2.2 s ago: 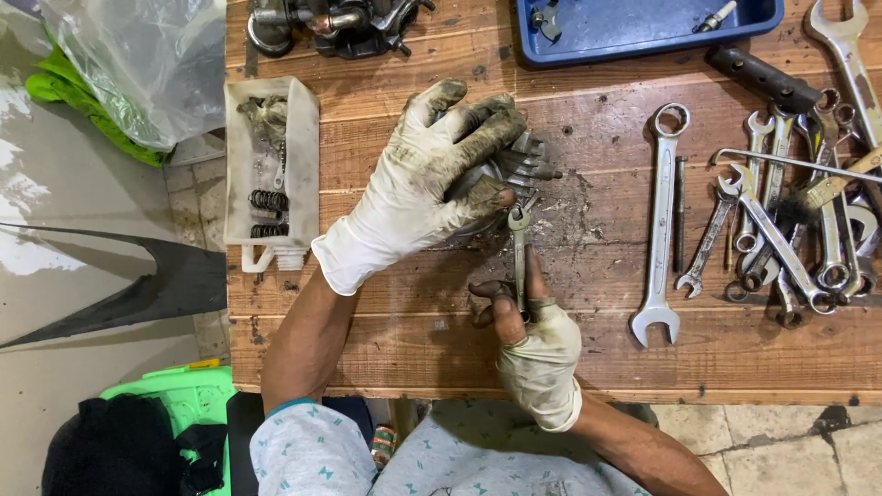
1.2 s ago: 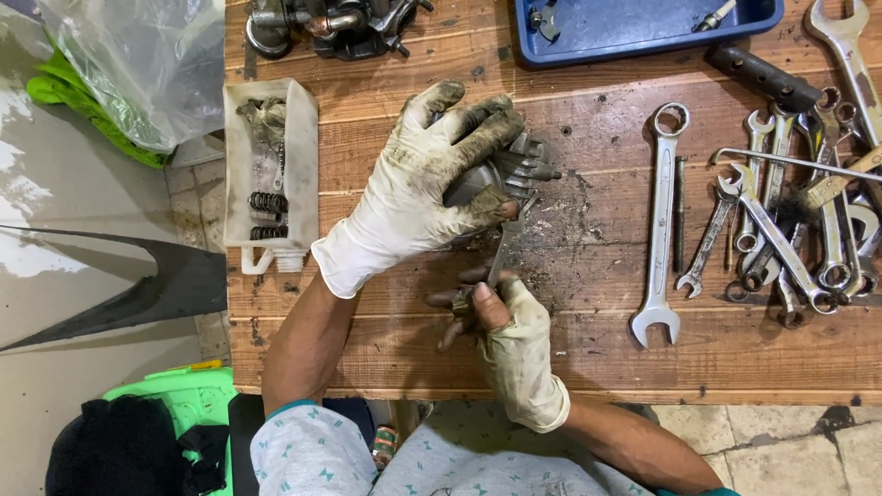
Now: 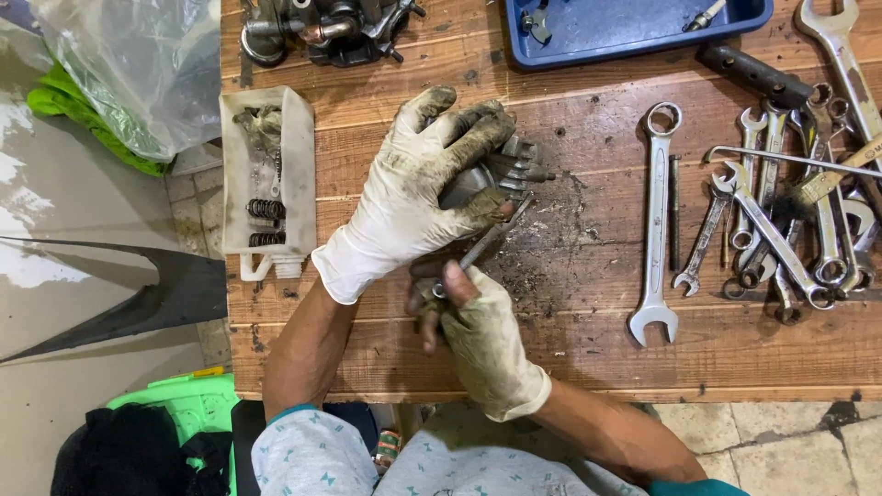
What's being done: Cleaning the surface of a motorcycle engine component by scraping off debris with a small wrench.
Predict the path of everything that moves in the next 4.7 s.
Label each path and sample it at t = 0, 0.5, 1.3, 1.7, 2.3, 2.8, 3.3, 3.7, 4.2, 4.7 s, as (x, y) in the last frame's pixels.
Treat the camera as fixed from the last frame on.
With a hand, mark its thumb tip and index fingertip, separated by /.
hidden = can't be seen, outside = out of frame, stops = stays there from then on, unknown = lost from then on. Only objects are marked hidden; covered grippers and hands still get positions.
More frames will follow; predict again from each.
small silver combination wrench: (477, 249) (552, 203) (561, 239) (534, 268) (511, 264) (556, 225) (627, 193) (585, 227) stops
left hand: (506, 204)/(504, 127) (498, 192)/(506, 126) (493, 190)/(504, 128) (493, 191)/(506, 127) (499, 195)/(505, 126) (506, 211)/(506, 130) (510, 212)/(500, 96) (523, 225)/(512, 195) (506, 218)/(523, 209) (505, 213)/(512, 211)
right hand: (449, 260)/(421, 289) (584, 173)/(597, 186) (591, 269)/(576, 247) (556, 298)/(542, 275) (510, 295)/(500, 278) (588, 231)/(555, 226) (664, 211)/(640, 191) (607, 284)/(606, 218) (531, 284)/(543, 251) (535, 314)/(520, 287)

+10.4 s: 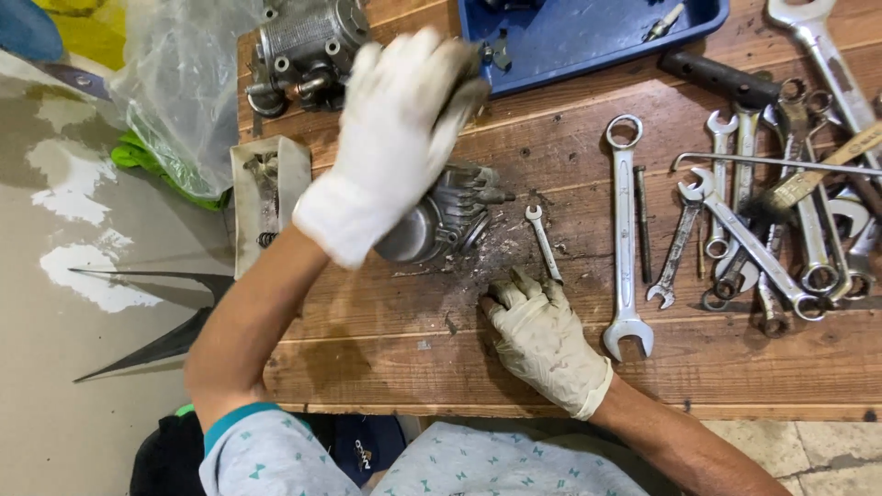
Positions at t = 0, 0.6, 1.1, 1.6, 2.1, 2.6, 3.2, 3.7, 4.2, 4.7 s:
gray metal engine cylinder head: (430, 211) (430, 211) (430, 211) (416, 212) (416, 217) (408, 210) (408, 210) (404, 213) (406, 209) (410, 204)
left hand: (483, 84)/(473, 70) (538, 16)/(513, 12) (406, 228)/(393, 143) (431, 261)/(414, 175) (415, 300)/(397, 172) (298, 248)/(349, 162) (336, 232)/(348, 200) (416, 280)/(360, 215) (419, 264)/(345, 207) (422, 259)/(359, 202)
right hand: (491, 329)/(486, 301) (501, 341)/(480, 300) (486, 336)/(478, 304) (497, 332)/(478, 300) (498, 335)/(480, 302) (475, 313)/(472, 295) (472, 252)/(470, 205) (418, 197)/(411, 149) (420, 182)/(419, 155) (423, 179)/(414, 153)

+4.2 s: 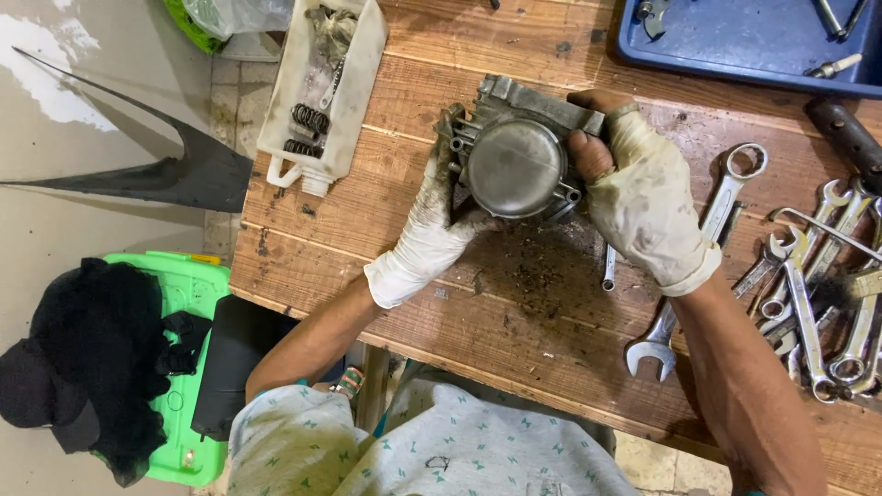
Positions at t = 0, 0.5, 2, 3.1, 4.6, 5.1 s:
gray metal engine cylinder head: (524, 154) (523, 150) (507, 145) (510, 139) (549, 181) (544, 182)
left hand: (503, 218)/(441, 121) (498, 213)/(452, 122) (470, 196)/(445, 133) (471, 186)/(453, 128) (523, 278)/(483, 114) (518, 263)/(467, 121)
right hand: (577, 133)/(571, 100) (573, 130)/(570, 95) (575, 146)/(579, 113) (566, 155)/(566, 125) (597, 223)/(616, 185) (597, 234)/(616, 191)

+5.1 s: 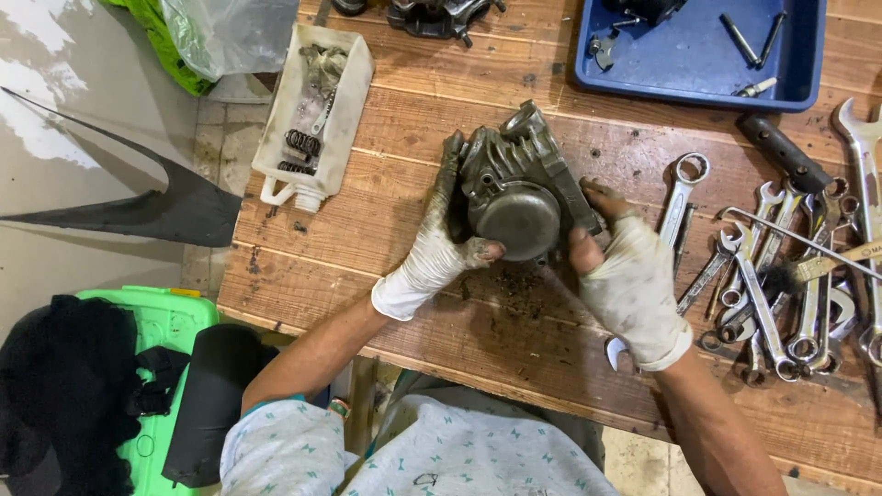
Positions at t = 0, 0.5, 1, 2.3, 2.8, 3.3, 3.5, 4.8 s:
gray metal engine cylinder head: (521, 186) (514, 185) (506, 172) (487, 207) (496, 190) (489, 191) (489, 191) (503, 176)
medium silver combination wrench: (759, 300) (759, 300) (759, 300) (759, 300) (759, 300) (759, 300) (749, 290) (776, 274)
left hand: (502, 257)/(450, 134) (514, 249)/(464, 134) (513, 244)/(466, 102) (492, 272)/(574, 208) (489, 254)/(561, 213) (502, 267)/(445, 182) (512, 264)/(460, 175) (499, 242)/(466, 164)
right hand: (571, 227)/(584, 190) (542, 179)/(544, 138) (555, 221)/(555, 188) (530, 308)/(519, 289) (643, 304)/(653, 283) (738, 315)/(753, 301) (744, 325)/(773, 296) (765, 317)/(763, 306)

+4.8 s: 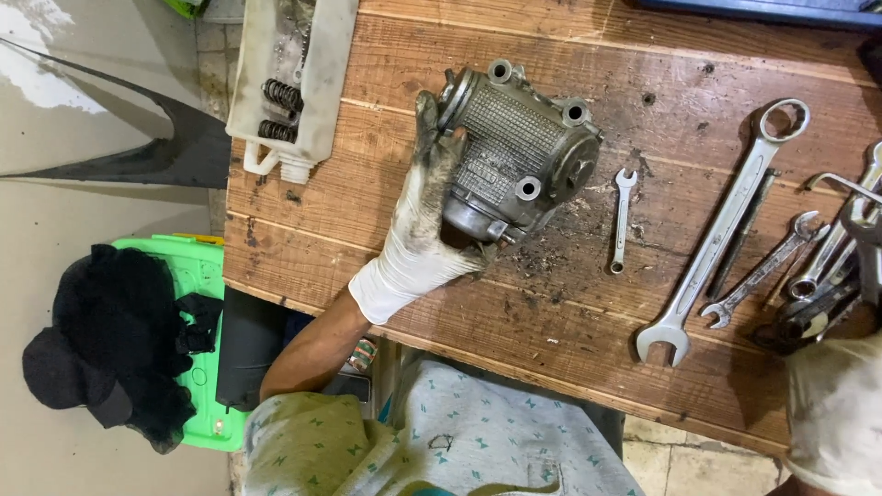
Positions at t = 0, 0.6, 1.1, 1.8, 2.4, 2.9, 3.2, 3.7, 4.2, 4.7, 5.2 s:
medium silver combination wrench: (867, 262) (582, 268) (602, 260) (579, 269) (584, 268) (596, 260) (579, 267) (600, 255) (576, 273) (595, 245) (577, 257)
left hand: (507, 230)/(463, 140) (519, 249)/(450, 140) (511, 236)/(450, 141) (510, 231)/(458, 130) (508, 236)/(454, 133) (499, 238)/(440, 136) (498, 224)/(443, 138) (500, 227)/(442, 139) (507, 243)/(441, 139) (505, 240)/(446, 137) (501, 244)/(426, 151)
right hand: (839, 313)/(838, 298) (592, 287)/(584, 264) (599, 272)/(594, 255) (578, 279)/(577, 260) (582, 277)/(583, 257) (594, 267)/(594, 245) (588, 266)/(592, 247) (589, 268)/(591, 249) (579, 272)/(584, 250) (586, 243)/(590, 229) (574, 254)/(577, 243)

